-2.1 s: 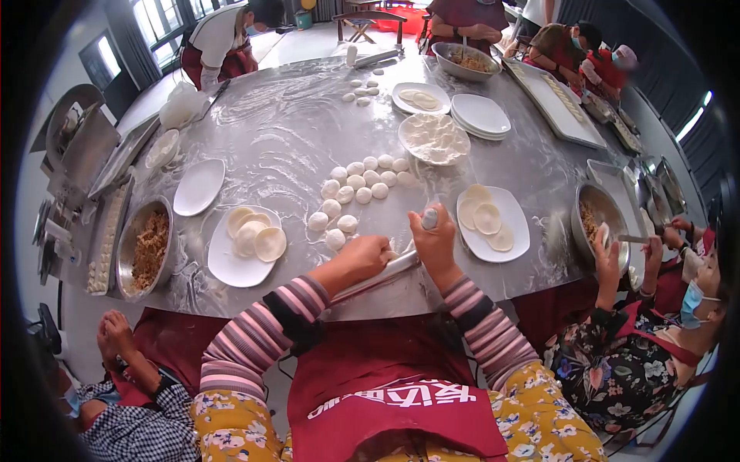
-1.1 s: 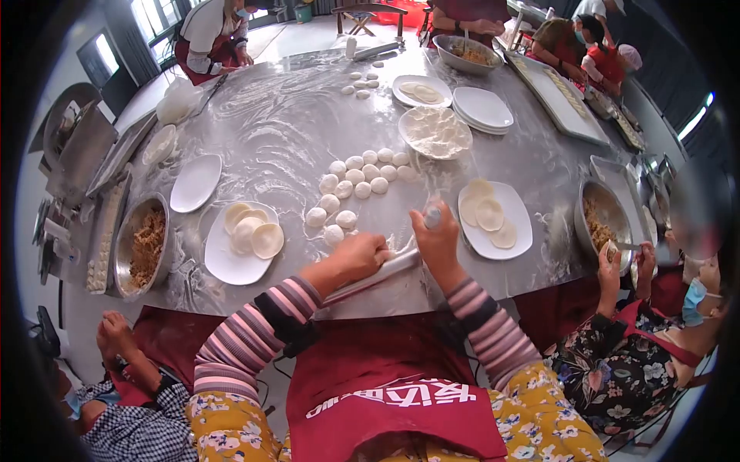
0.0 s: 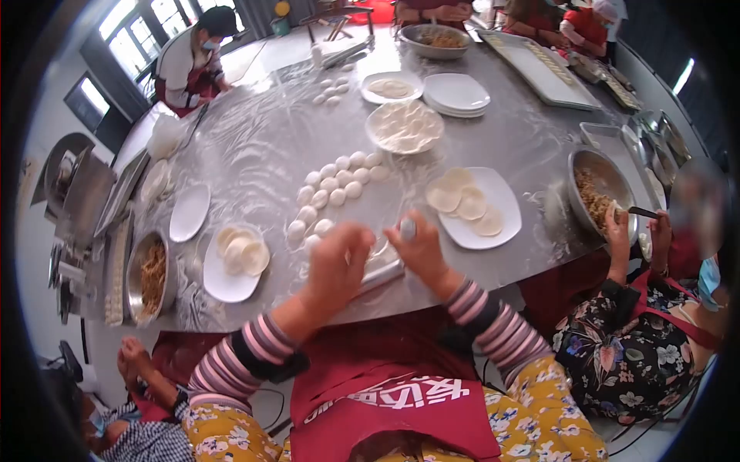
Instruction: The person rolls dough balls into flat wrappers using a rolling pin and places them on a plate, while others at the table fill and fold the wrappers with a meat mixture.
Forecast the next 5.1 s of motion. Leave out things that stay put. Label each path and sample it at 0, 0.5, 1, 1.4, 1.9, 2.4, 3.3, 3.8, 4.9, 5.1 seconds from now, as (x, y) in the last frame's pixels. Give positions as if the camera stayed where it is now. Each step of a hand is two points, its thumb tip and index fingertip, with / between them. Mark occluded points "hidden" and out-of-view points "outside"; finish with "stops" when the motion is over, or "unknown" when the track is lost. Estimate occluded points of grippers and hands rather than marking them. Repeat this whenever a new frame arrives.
steel rolling pin with upright handle: (372, 277) (329, 286) (351, 303) (352, 303) (351, 285) (355, 294) (356, 287) (356, 280) (362, 293) (358, 286)
piece of white dough: (312, 244) (312, 244) (312, 244) (316, 244) (354, 264) (360, 271) (355, 265) hidden (365, 274) (366, 273)
left hand: (376, 244)/(375, 241) (396, 315)/(386, 277) (327, 287)/(325, 284) (322, 244)/(311, 233) (354, 263)/(354, 262) (348, 259)/(346, 258) (361, 271)/(356, 265) (359, 267)/(357, 261) (362, 272)/(358, 270) (366, 266)/(361, 263)
right hand: (385, 232)/(403, 225) (352, 209)/(367, 207) (400, 254)/(416, 252) (403, 258)/(419, 258) (385, 222)/(400, 223) (397, 241)/(411, 241) (387, 232)/(401, 228) (380, 224)/(398, 213) (394, 239)/(412, 230) (389, 225)/(407, 220)

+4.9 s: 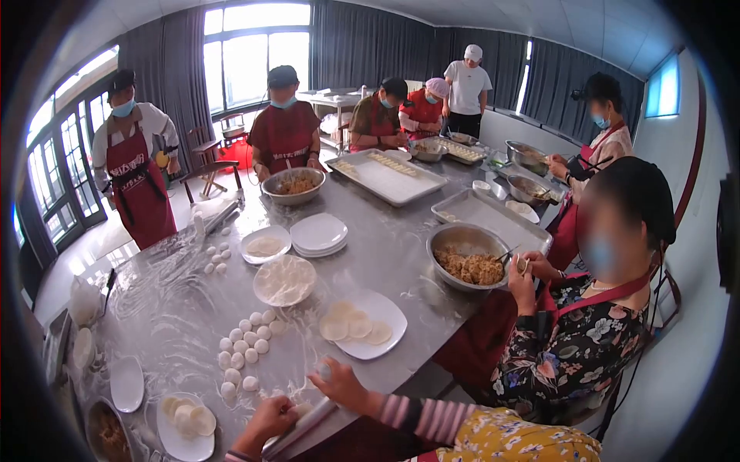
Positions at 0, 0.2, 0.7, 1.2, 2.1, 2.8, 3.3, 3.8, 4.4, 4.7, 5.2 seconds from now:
piece of white dough: (298, 411) (299, 410) (300, 409) (297, 414) (305, 409) (320, 381) (354, 327) stops
piece of white dough: (251, 383) (251, 383) (251, 383) (251, 383) (251, 383) (251, 383) (251, 387) (289, 409) (296, 408) (299, 409) (302, 411)
left hand: (294, 410)/(291, 409) (296, 404)/(291, 403) (293, 406)/(290, 403) (293, 407)/(291, 406) (290, 403)/(289, 402) (313, 368)/(311, 369) (259, 398)/(258, 389) (283, 404)/(280, 403) (289, 404)/(285, 402) (289, 400)/(285, 400) (290, 408)/(289, 407)
right hand: (307, 377)/(317, 365) (298, 367)/(310, 359) (305, 376)/(316, 364) (312, 381)/(323, 368) (312, 374)/(321, 370) (320, 387)/(333, 383) (317, 387)/(329, 381) (300, 374)/(311, 371) (304, 370)/(314, 367) (297, 366)/(306, 360) (310, 380)/(317, 369)

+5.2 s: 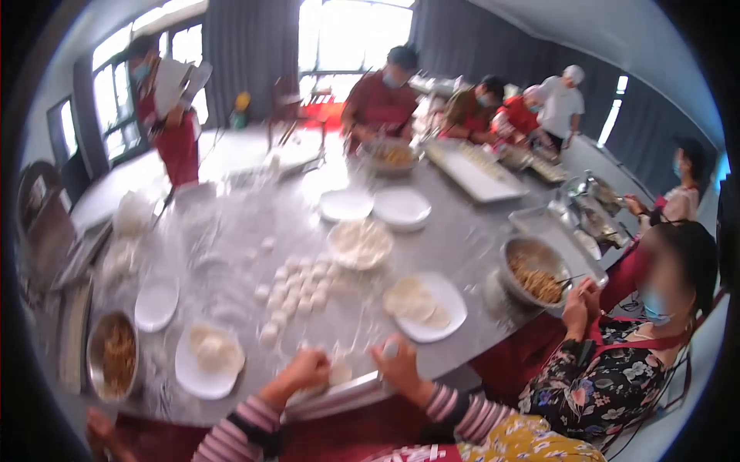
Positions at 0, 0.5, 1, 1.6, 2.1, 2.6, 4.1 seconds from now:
steel rolling pin with upright handle: (339, 395) (342, 390) (334, 380) (337, 388) (341, 389) (333, 385) (338, 383)
right hand: (366, 345)/(379, 336) (361, 341)/(376, 332) (354, 331)/(371, 322) (359, 339)/(375, 330) (363, 344)/(378, 337) (356, 338)/(368, 333) (356, 335)/(369, 325)

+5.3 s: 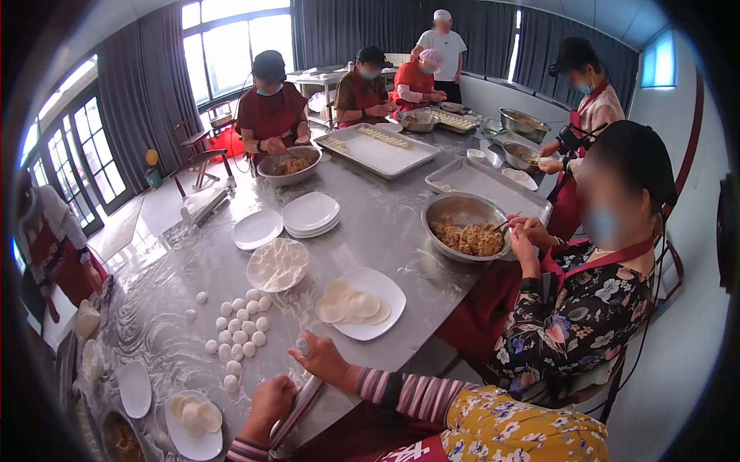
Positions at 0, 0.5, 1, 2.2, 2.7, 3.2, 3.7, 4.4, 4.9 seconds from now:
steel rolling pin with upright handle: (297, 410) (299, 412) (305, 416) (293, 401) (290, 402) (318, 408) (306, 417) stops
piece of white dough: hidden hidden (306, 400) (307, 376) (321, 355) (336, 332) (333, 306) stops
piece of white dough: (230, 382) (230, 382) (230, 382) (230, 382) (230, 382) (230, 382) (238, 368) (301, 393) (305, 395)
left hand: (294, 394)/(291, 392) (295, 394)/(294, 392) (299, 395)/(295, 396) (294, 387)/(295, 382) (292, 384)/(292, 382) (319, 330)/(320, 327) (253, 390)/(249, 378) (300, 390)/(297, 388) (297, 393)/(296, 391)
right hand: (293, 355)/(302, 338) (297, 357)/(308, 345) (307, 363)/(316, 347) (292, 347)/(301, 342) (288, 343)/(298, 337) (320, 372)/(333, 367) (318, 373)/(329, 366) (300, 362)/(309, 356) (304, 362)/(313, 348)

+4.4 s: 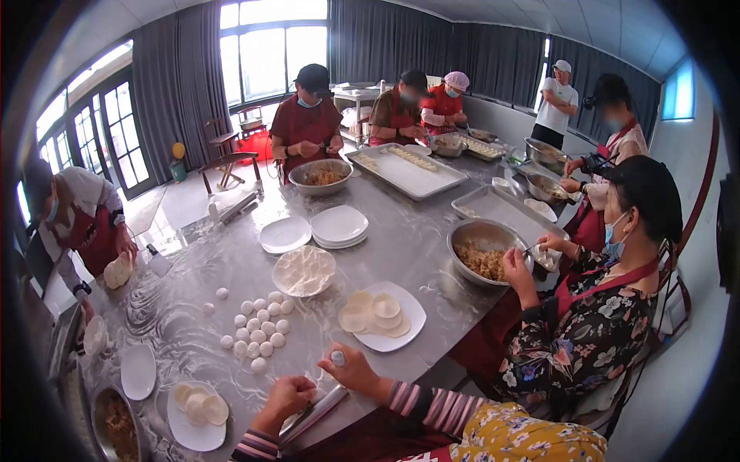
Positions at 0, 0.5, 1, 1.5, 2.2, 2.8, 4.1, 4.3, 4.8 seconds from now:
steel rolling pin with upright handle: (314, 415) (317, 418) (309, 407) (317, 414) (306, 408) (314, 419) (329, 421) (314, 427) (303, 418)
piece of white dough: (314, 396) (318, 399) (319, 397) (321, 395) (316, 384) (320, 398) (364, 311) (355, 314) (355, 314)
left hand: (313, 393)/(310, 391) (310, 396)/(309, 395) (313, 390)/(311, 389) (314, 391)/(310, 390) (309, 392)/(307, 392) (308, 392)/(309, 389) (349, 328)/(346, 329) (260, 323)/(254, 321) (229, 291)/(217, 284)
right hand: (320, 365)/(330, 360) (324, 366)/(335, 353) (313, 353)/(325, 345) (321, 359)/(332, 347) (313, 356)/(325, 353) (326, 362)/(338, 360) (347, 389)/(360, 383) (346, 390)/(358, 382) (335, 378)/(345, 369)

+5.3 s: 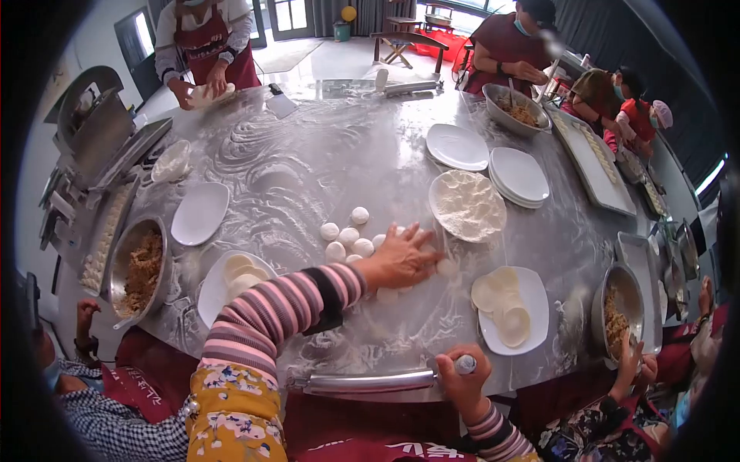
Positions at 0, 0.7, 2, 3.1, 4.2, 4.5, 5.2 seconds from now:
steel rolling pin with upright handle: (372, 381) (376, 394) (378, 393) (380, 381) (382, 390) (383, 391) (389, 373)
piece of white dough: hidden hidden (380, 366) (394, 359) (396, 367) (397, 362) (398, 352)
small dough ball: (355, 200) (394, 240) stops
left hand: (432, 272)/(440, 251) (428, 296)/(433, 280) (380, 358)/(379, 355) (386, 358)/(388, 353) (389, 360)/(385, 356) (390, 357)/(385, 352) (392, 354)/(388, 349)
right hand: (437, 357)/(453, 357) (440, 367)/(452, 372) (441, 356)/(453, 362) (437, 339)/(453, 343) (442, 356)/(456, 360) (442, 353)/(458, 357) (439, 328)/(454, 334)

